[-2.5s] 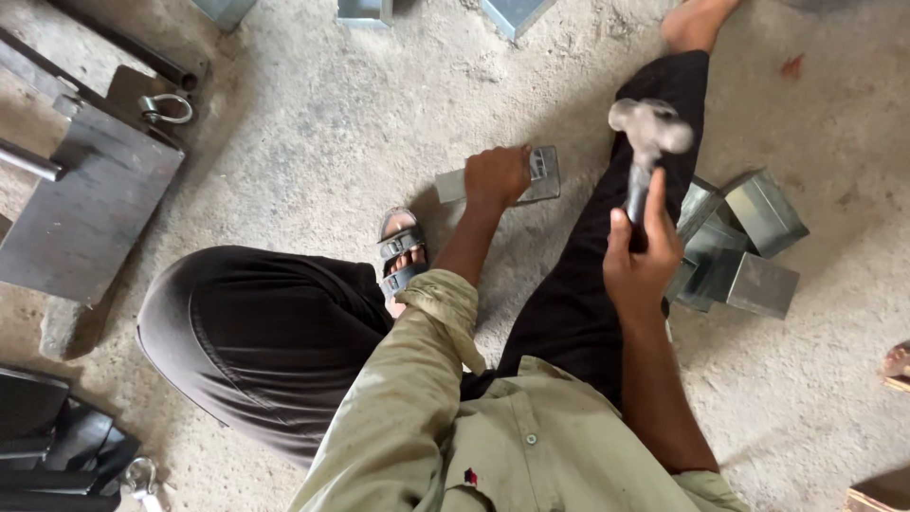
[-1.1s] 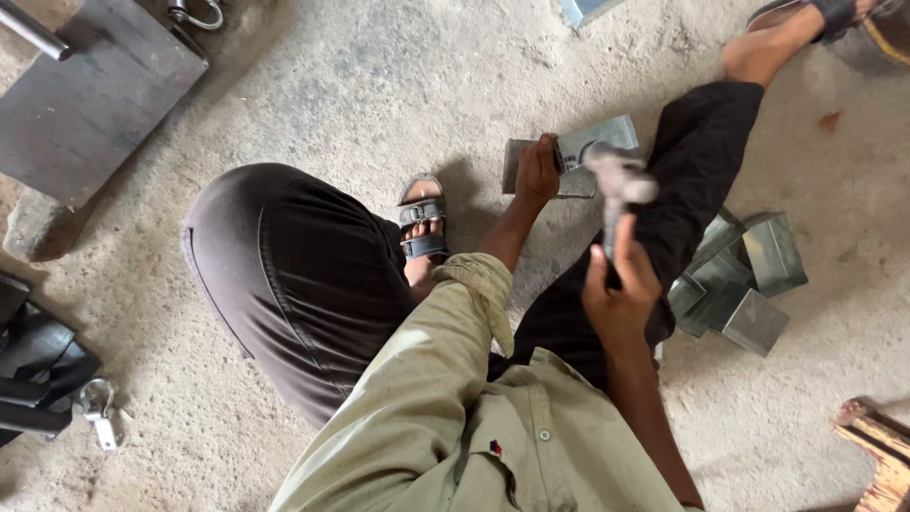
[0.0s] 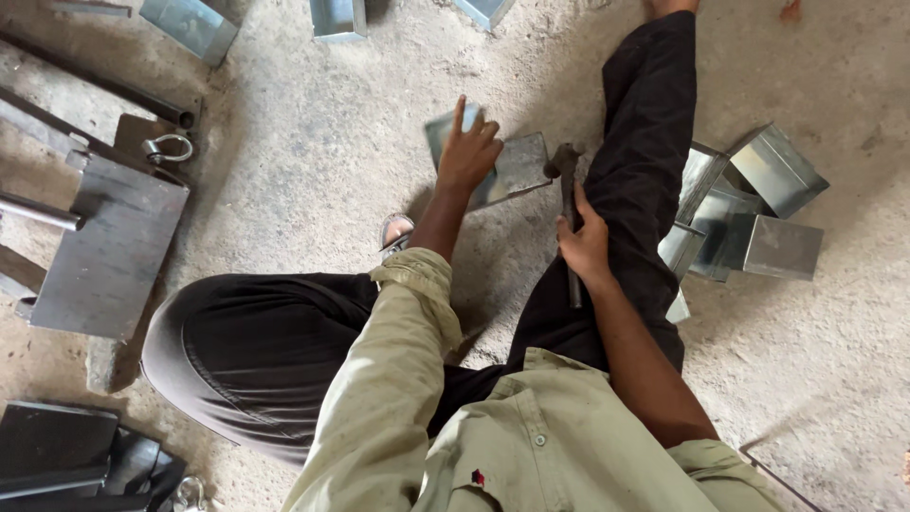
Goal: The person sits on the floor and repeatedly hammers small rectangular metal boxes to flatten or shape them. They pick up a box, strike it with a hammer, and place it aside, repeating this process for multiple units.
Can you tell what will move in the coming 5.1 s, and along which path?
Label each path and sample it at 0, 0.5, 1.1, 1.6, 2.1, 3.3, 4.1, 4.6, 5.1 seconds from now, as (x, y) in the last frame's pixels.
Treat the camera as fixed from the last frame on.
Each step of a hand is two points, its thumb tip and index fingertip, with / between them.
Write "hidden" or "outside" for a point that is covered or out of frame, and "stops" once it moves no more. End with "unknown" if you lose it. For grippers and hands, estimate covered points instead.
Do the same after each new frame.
ball-peen hammer: (570, 210) (563, 187) (642, 165) (576, 206) (486, 185) (581, 199) (586, 182) (580, 194) (604, 196)
rectangular sheet-metal box: (461, 149) (493, 189) (478, 169) (476, 164) (527, 148) (477, 188) (475, 150) (472, 153) (474, 166)
left hand: (481, 158)/(498, 146) (480, 169)/(502, 149) (499, 156)/(500, 144) (494, 154)/(494, 139) (507, 172)/(487, 144) (491, 149)/(490, 132) (505, 181)/(492, 172) (506, 171)/(491, 167) (501, 131)/(488, 169)
right hand: (559, 219)/(575, 181) (554, 213)/(572, 177) (613, 204)/(660, 160) (562, 225)/(581, 184) (488, 211)/(485, 173) (570, 209)/(587, 175) (571, 218)/(593, 183) (574, 220)/(595, 183) (590, 228)/(610, 203)

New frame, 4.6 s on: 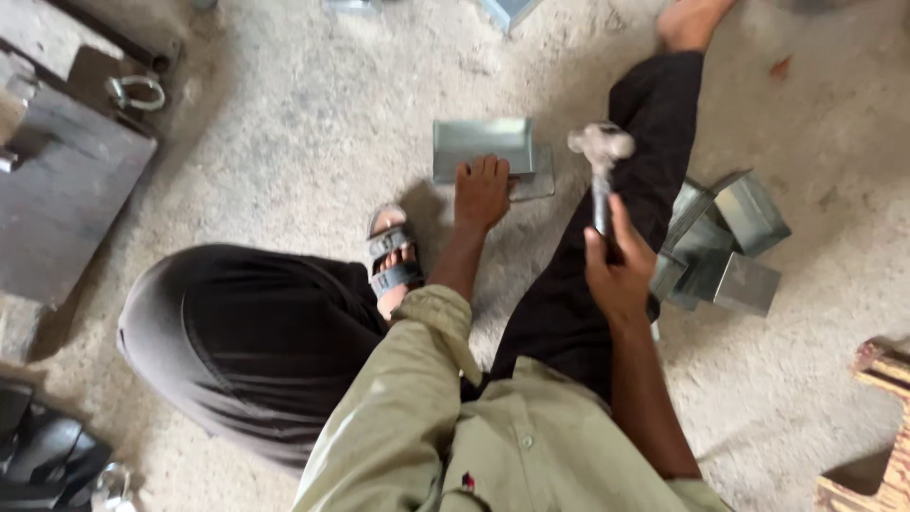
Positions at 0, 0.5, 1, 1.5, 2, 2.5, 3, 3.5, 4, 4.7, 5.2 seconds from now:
ball-peen hammer: (601, 203) (624, 208) (634, 216) (584, 247) (564, 240) (573, 240) (545, 233) (573, 218) (562, 209) (569, 224) (577, 227)
rectangular sheet-metal box: (483, 148) (482, 163) (481, 165) (501, 155) (522, 136) (512, 139) (483, 157) (461, 147) (464, 86) outside outside
left hand: (515, 170)/(501, 164) (517, 129)/(497, 166) (517, 130)/(498, 163) (506, 121)/(502, 159) (468, 134)/(479, 154) (523, 132)/(511, 135) (487, 127)/(476, 117) (443, 140)/(420, 120) (438, 88)/(422, 61) (402, 40)/(364, 13) (477, 79)/(475, 68)
right hand: (592, 228)/(619, 194) (606, 238)/(631, 215) (603, 234)/(638, 205) (573, 271)/(598, 229) (540, 267)/(568, 244) (556, 258)/(579, 228) (540, 233)/(556, 209) (586, 229)/(587, 206) (568, 226)/(569, 211) (591, 231)/(589, 216) (648, 283)/(662, 274)

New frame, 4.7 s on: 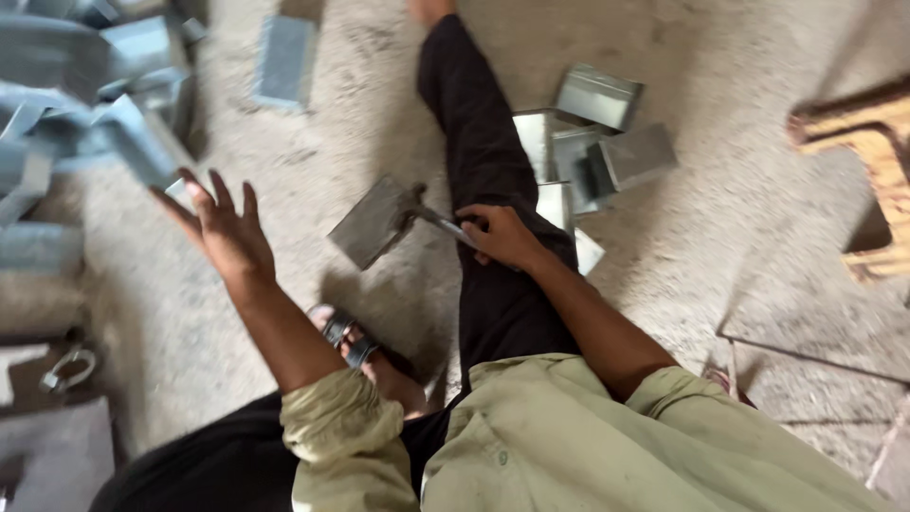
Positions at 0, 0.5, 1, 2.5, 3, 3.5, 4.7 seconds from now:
ball-peen hammer: (451, 230) (458, 228) (458, 228) (406, 217) (415, 189) (414, 183) (342, 242)
rectangular sheet-metal box: (145, 142) (141, 165) stops
rectangular sheet-metal box: (555, 205) (555, 205) (532, 138) (363, 240) (329, 229) (340, 229) (372, 191)
left hand: (201, 198)/(167, 195) (282, 182)/(284, 171) (383, 182)/(382, 164) (349, 223)/(362, 193) (355, 217)/(344, 198) (355, 207)/(350, 202) (376, 216)/(350, 201)
right hand: (464, 226)/(459, 214) (566, 222)/(574, 206) (566, 146)/(572, 126) (415, 235)/(390, 207) (403, 216)/(407, 174) (414, 209)/(399, 176) (348, 259)/(311, 231)

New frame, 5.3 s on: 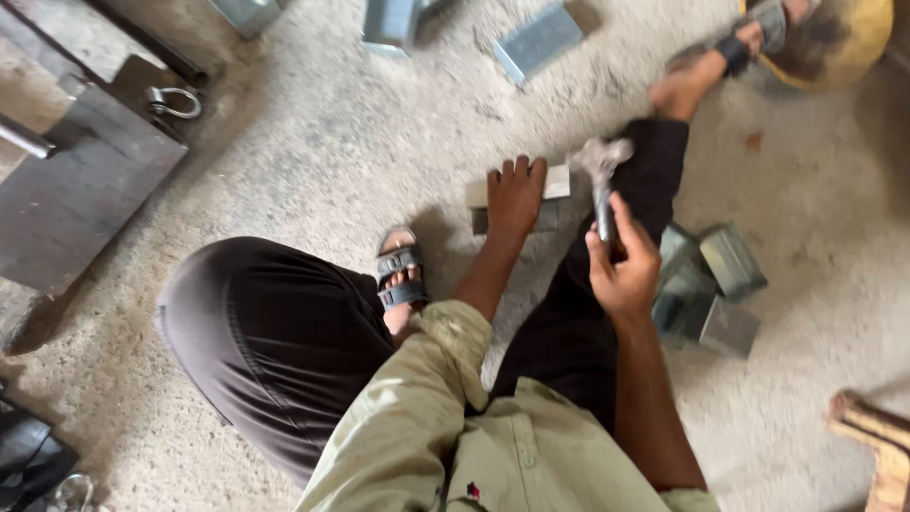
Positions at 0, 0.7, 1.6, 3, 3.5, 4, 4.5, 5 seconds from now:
ball-peen hammer: (603, 213) (586, 241) (618, 231) (617, 231) (597, 259) (566, 251) (625, 244) (599, 262)
rectangular sheet-metal box: (518, 186) (506, 169) (503, 176) (505, 192) (543, 167) (544, 181) (527, 191) (513, 216)
left hand: (529, 185)/(535, 164) (530, 191)/(518, 172) (520, 205)/(516, 201) (537, 163)/(517, 193) (506, 166)/(516, 176) (506, 169)/(511, 169) (541, 169)/(532, 192) (547, 180)/(527, 204)
right hand: (591, 229)/(613, 193) (580, 247)/(602, 208) (599, 254)/(631, 222) (594, 256)/(622, 223) (586, 296)/(611, 257) (562, 281)/(575, 243) (609, 279)/(641, 243) (587, 274)/(611, 244)

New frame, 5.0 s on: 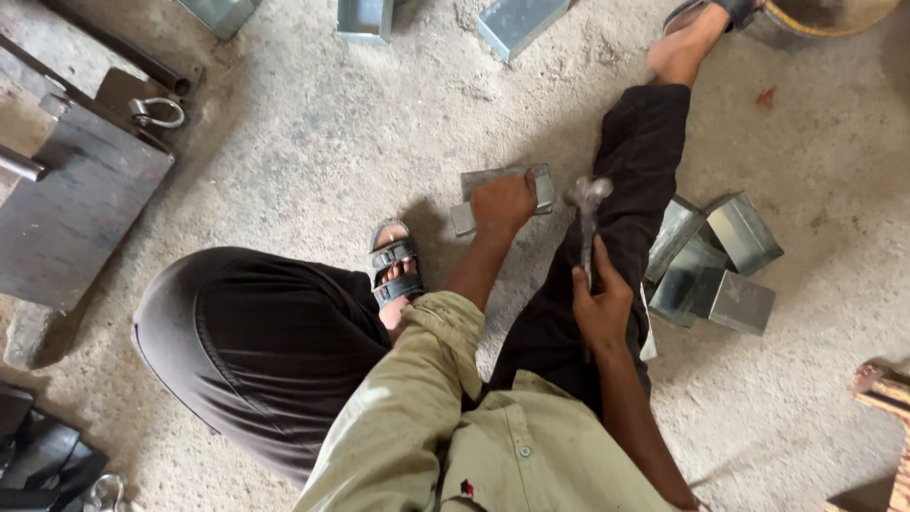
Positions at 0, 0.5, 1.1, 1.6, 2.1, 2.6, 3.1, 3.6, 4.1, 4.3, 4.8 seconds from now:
ball-peen hammer: (587, 249) (607, 228) (605, 238) (576, 261) (584, 247) (583, 210) (650, 171) (596, 213) (522, 194) (565, 167) (515, 192)
rectangular sheet-metal box: (500, 206) (501, 198) (502, 199) (471, 169) (488, 201) (494, 200) (497, 171) (533, 144) (539, 155) stops
left hand: (532, 166)/(515, 192) (532, 165)/(514, 191) (531, 166)/(514, 192) (498, 172)/(495, 140) (495, 176)/(518, 159) (499, 175)/(519, 158) (517, 171)/(520, 154) (510, 169)/(501, 140) (513, 173)/(498, 145) (515, 175)/(509, 153) (512, 181)/(502, 149)
right hand: (576, 262)/(598, 230) (596, 255)/(619, 221) (585, 263)/(609, 229) (568, 272)/(584, 242) (577, 265)/(594, 235) (574, 235)/(587, 202) (618, 214)/(653, 182) (582, 243)/(604, 204) (540, 219)/(543, 182) (547, 221)/(564, 174) (524, 212)/(523, 168)

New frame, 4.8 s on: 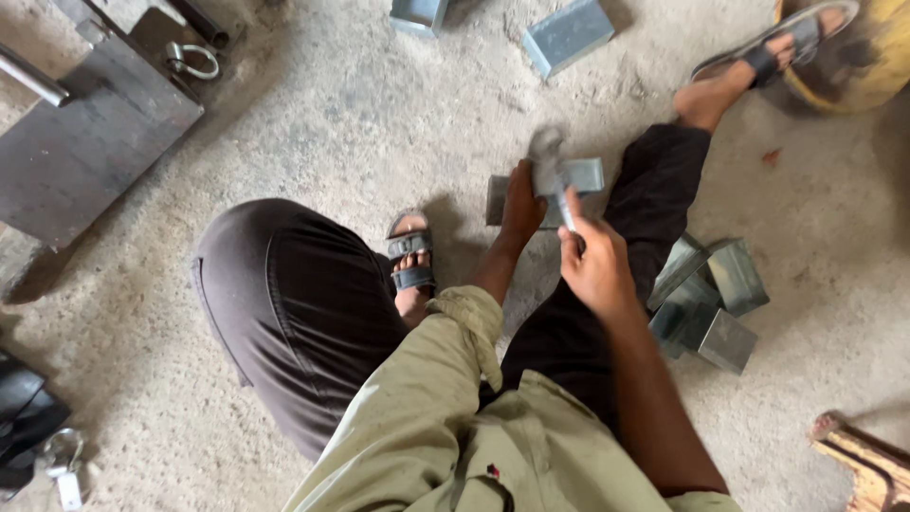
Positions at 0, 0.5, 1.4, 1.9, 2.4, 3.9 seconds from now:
ball-peen hammer: (563, 203) (589, 204) (619, 241) (624, 234) (620, 222) (601, 241)
rectangular sheet-metal box: (567, 178) (565, 180) (522, 188) (521, 170) (522, 170) (515, 188)
left hand: (536, 199)/(533, 167) (539, 195)/(535, 170) (545, 178)/(547, 159) (543, 213)/(534, 200) (540, 207)/(535, 200) (554, 164)/(528, 191)
right hand: (568, 224)/(576, 181) (582, 235)/(600, 198) (604, 263)/(627, 237) (607, 261)/(635, 235) (603, 251)/(627, 222) (606, 260)/(630, 234)

